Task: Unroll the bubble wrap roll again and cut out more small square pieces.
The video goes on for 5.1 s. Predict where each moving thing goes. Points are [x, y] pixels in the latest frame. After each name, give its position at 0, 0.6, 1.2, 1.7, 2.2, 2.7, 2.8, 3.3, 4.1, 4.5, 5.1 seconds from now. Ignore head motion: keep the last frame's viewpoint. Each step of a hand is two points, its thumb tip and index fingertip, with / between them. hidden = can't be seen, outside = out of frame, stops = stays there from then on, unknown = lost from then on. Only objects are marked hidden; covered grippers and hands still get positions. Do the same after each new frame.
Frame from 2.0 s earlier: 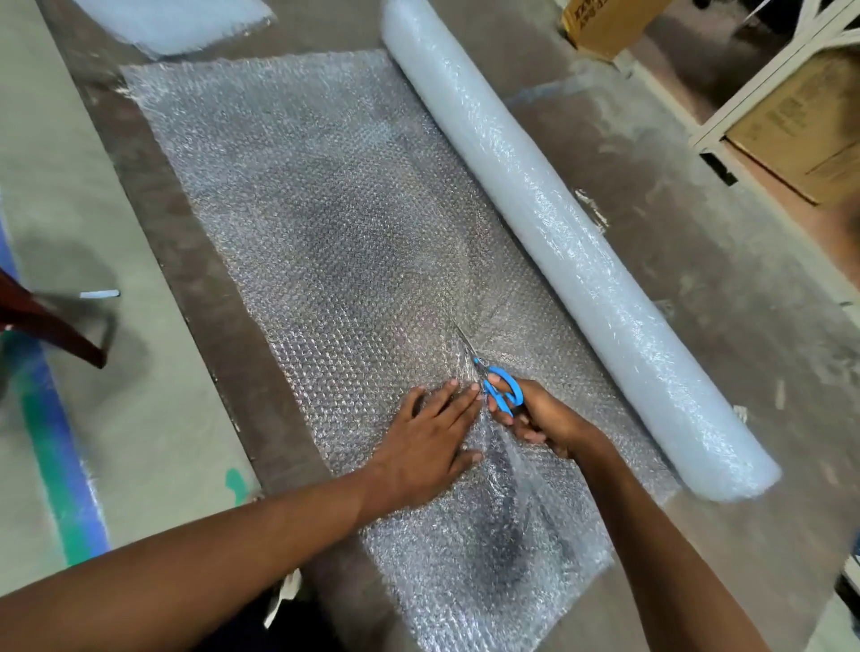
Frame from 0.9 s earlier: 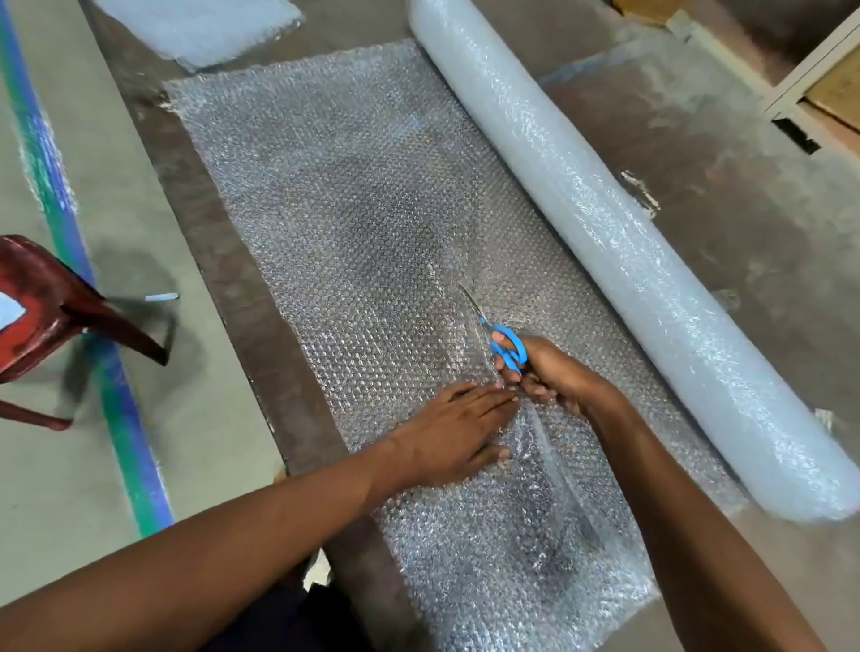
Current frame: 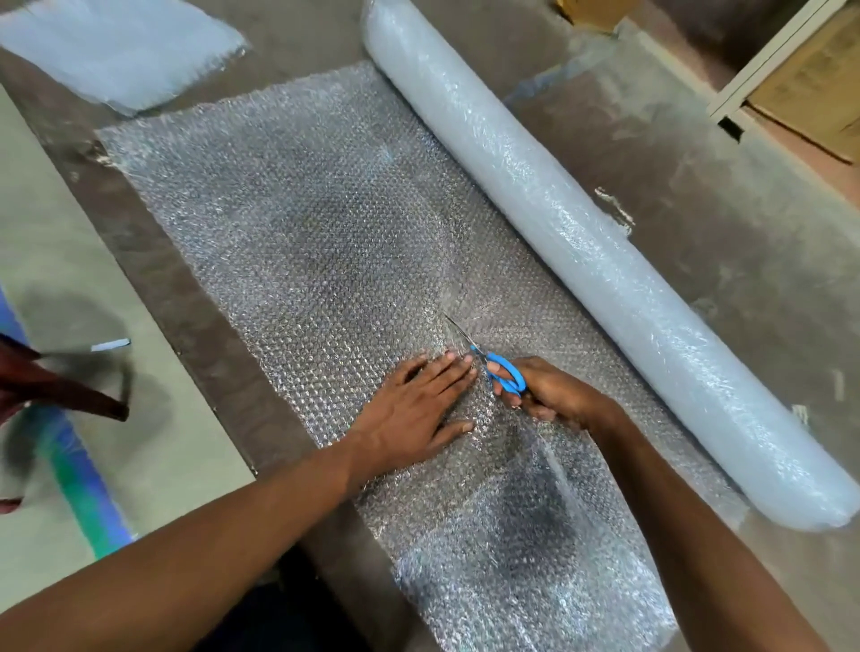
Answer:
blue-handled scissors: [488, 360] [465, 335] [453, 324] [440, 307] [426, 294] [410, 279] [409, 278] [402, 266] [370, 232] [360, 222] [346, 207]
long bubble wrap strip: [356, 329] [352, 331] [345, 329] [338, 307] [328, 305] [326, 311] [329, 315] [332, 319] [317, 316] stops
left hand: [471, 420]/[470, 364] [471, 416]/[469, 365] [464, 412]/[471, 374] [392, 339]/[408, 308] [387, 339]/[404, 307] [390, 344]/[405, 307] [390, 347]/[405, 310] [388, 347]/[405, 316] [341, 273]/[353, 240] [339, 278]/[356, 243] [338, 280]/[352, 246]
right hand: [491, 362]/[493, 390] [467, 338]/[474, 367] [453, 326]/[459, 357] [442, 309]/[450, 341] [428, 292]/[434, 327] [411, 279]/[416, 311] [409, 277]/[415, 307] [399, 264]/[405, 295] [368, 231]/[379, 269] [358, 223]/[366, 254] [344, 208]/[350, 239]

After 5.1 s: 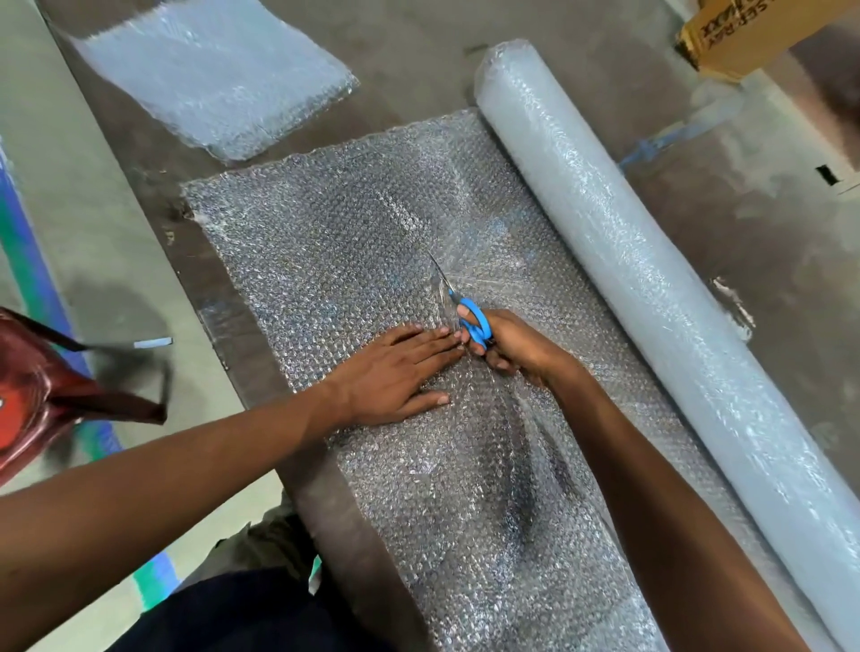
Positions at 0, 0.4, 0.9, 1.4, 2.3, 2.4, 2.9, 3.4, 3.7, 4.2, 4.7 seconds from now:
blue-handled scissors: [461, 302] [451, 288] [447, 275] [430, 254] [400, 205] [400, 204] [385, 186] [375, 170] [373, 162] [370, 154] [413, 257]
long bubble wrap strip: [417, 423] [418, 428] [411, 410] [403, 391] [384, 366] [384, 364] [383, 357] [374, 350] [374, 345] [379, 342] [378, 374]
left hand: [449, 391]/[460, 344] [448, 393]/[458, 348] [408, 318]/[425, 287] [408, 319]/[422, 284] [385, 273]/[401, 253] [376, 260]/[384, 222] [368, 262]/[379, 213] [368, 259]/[381, 215] [369, 260]/[380, 215] [368, 258]/[379, 214] [366, 256]/[371, 203]
right hand: [461, 305]/[460, 336] [453, 293]/[451, 322] [448, 282]/[448, 313] [431, 257]/[431, 290] [399, 204]/[402, 241] [400, 203]/[402, 238] [386, 188]/[390, 223] [375, 174]/[379, 203] [373, 164]/[377, 195] [372, 158]/[376, 184] [412, 271]/[411, 291]

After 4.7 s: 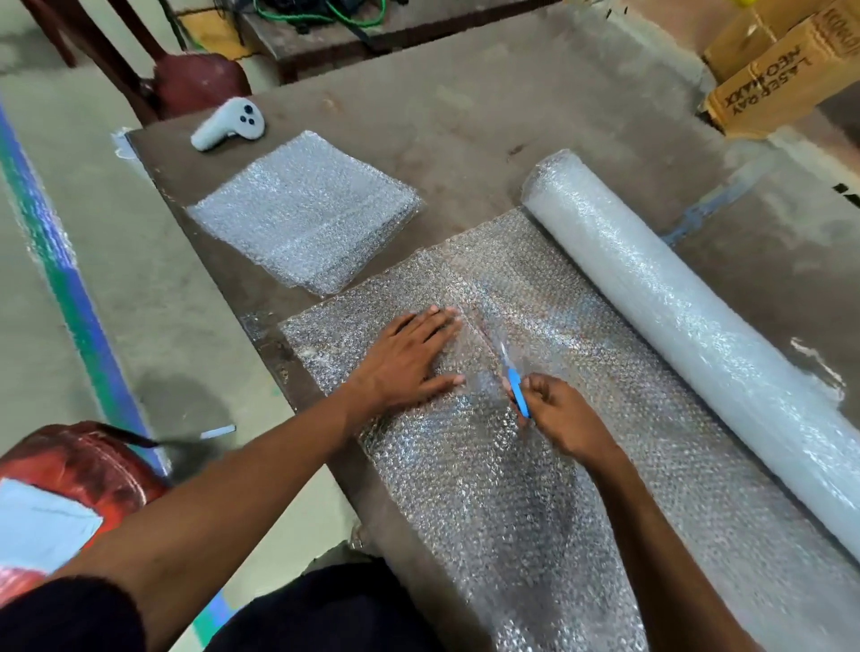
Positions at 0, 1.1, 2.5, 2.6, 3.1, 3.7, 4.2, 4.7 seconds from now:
blue-handled scissors: [511, 372] outside outside outside outside outside outside outside
long bubble wrap strip: [490, 491] [538, 555] [571, 640] [564, 635] [538, 588] [532, 586] [541, 589] [540, 586]
left hand: [464, 374]/[457, 319] [548, 571]/[544, 481] outside outside outside outside outside outside
right hand: [511, 387]/[512, 405] outside outside outside outside outside outside outside

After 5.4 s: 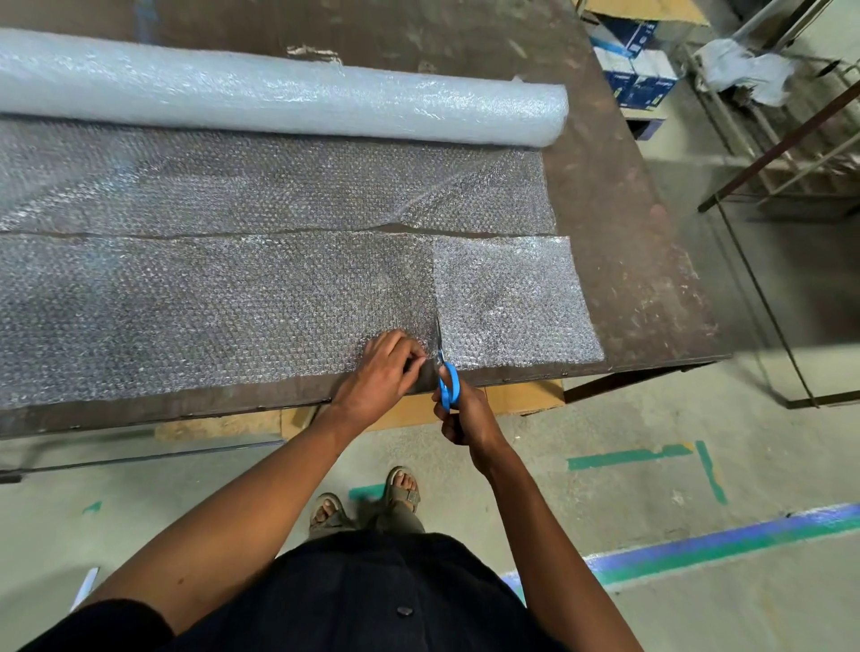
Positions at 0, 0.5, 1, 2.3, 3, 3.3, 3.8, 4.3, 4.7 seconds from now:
blue-handled scissors: [446, 368] [444, 358] [438, 341] [438, 330] [434, 317] [438, 307] [436, 297] [433, 289] [434, 275]
right hand: [442, 367]/[436, 400] [440, 359]/[436, 388] [434, 344]/[430, 372] [440, 332]/[430, 363] [429, 317]/[426, 348] [430, 302]/[427, 338] [431, 297]/[425, 330] [431, 292]/[425, 318] [429, 269]/[425, 308]

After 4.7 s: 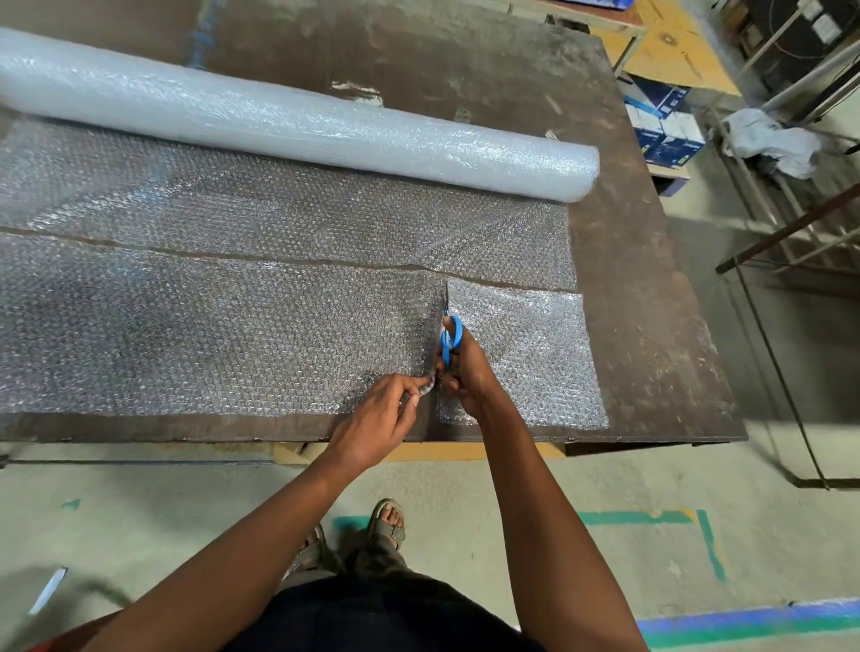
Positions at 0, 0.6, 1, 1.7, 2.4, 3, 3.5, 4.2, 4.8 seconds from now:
blue-handled scissors: [449, 324] [450, 316] [452, 321] [504, 350] [546, 360] [564, 363] [545, 326] [363, 334] [352, 333]
long bubble wrap strip: [235, 333] [237, 337] [238, 336] [211, 325] [198, 323] [195, 326] [195, 326] [195, 326] [198, 334]
small square bubble wrap pieces: [524, 354] [524, 354] [524, 354] [530, 361] [561, 371] [572, 380] [535, 345] [382, 346] [372, 349]
left hand: [414, 397]/[414, 396] [411, 395]/[412, 395] [412, 396]/[413, 396] [436, 348]/[430, 306] [492, 372]/[466, 328] [529, 364]/[483, 349] [543, 331]/[539, 333] [343, 316]/[320, 284] [312, 359]/[313, 307]
right hand: [444, 317]/[436, 356] [445, 313]/[437, 345] [450, 322]/[443, 348] [513, 369]/[518, 357] [553, 380]/[555, 369] [565, 383]/[565, 373] [538, 353]/[543, 345] [360, 352]/[373, 344] [352, 353]/[364, 346]

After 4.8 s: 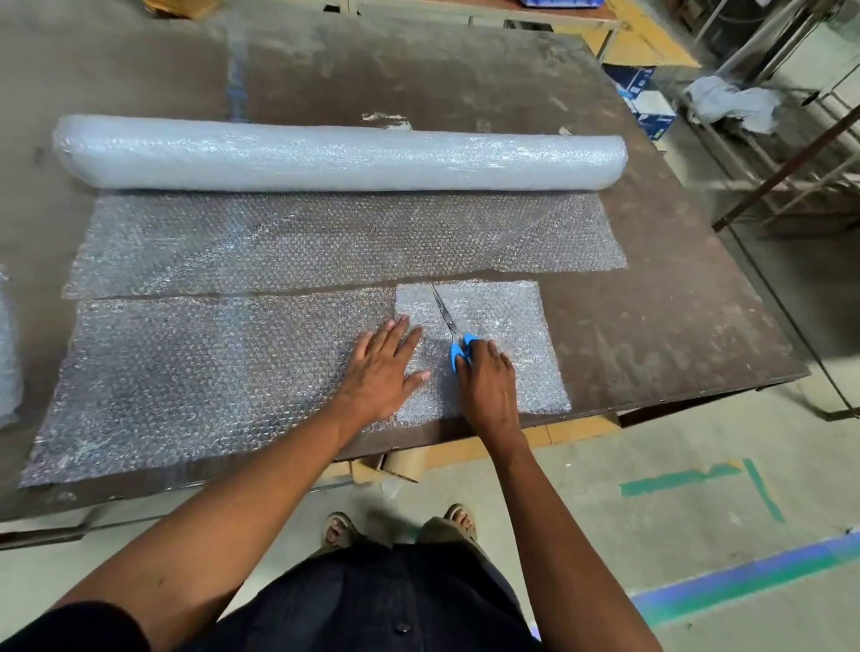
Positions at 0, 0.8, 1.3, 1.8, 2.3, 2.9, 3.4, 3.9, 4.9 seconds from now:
blue-handled scissors: [457, 337] [417, 469] [399, 487] [396, 492] [391, 471] [383, 467] [384, 454] [383, 436] [382, 400]
long bubble wrap strip: [275, 370] [293, 352] [299, 350] [299, 351] [297, 352] [295, 356] [296, 356] [297, 358] [305, 359]
left hand: [426, 368]/[414, 321] [384, 433]/[382, 418] [380, 422]/[380, 418] [379, 423]/[380, 414] [373, 430]/[375, 419] [374, 431]/[375, 422] [372, 430]/[374, 424] [367, 428]/[367, 420] [361, 423]/[360, 415]
right hand: [463, 355]/[468, 348] [412, 472]/[411, 517] [392, 487]/[385, 528] [391, 496]/[382, 540] [387, 473]/[375, 512] [374, 474]/[368, 504] [380, 454]/[369, 491] [377, 435]/[365, 472] [375, 405]/[369, 436]

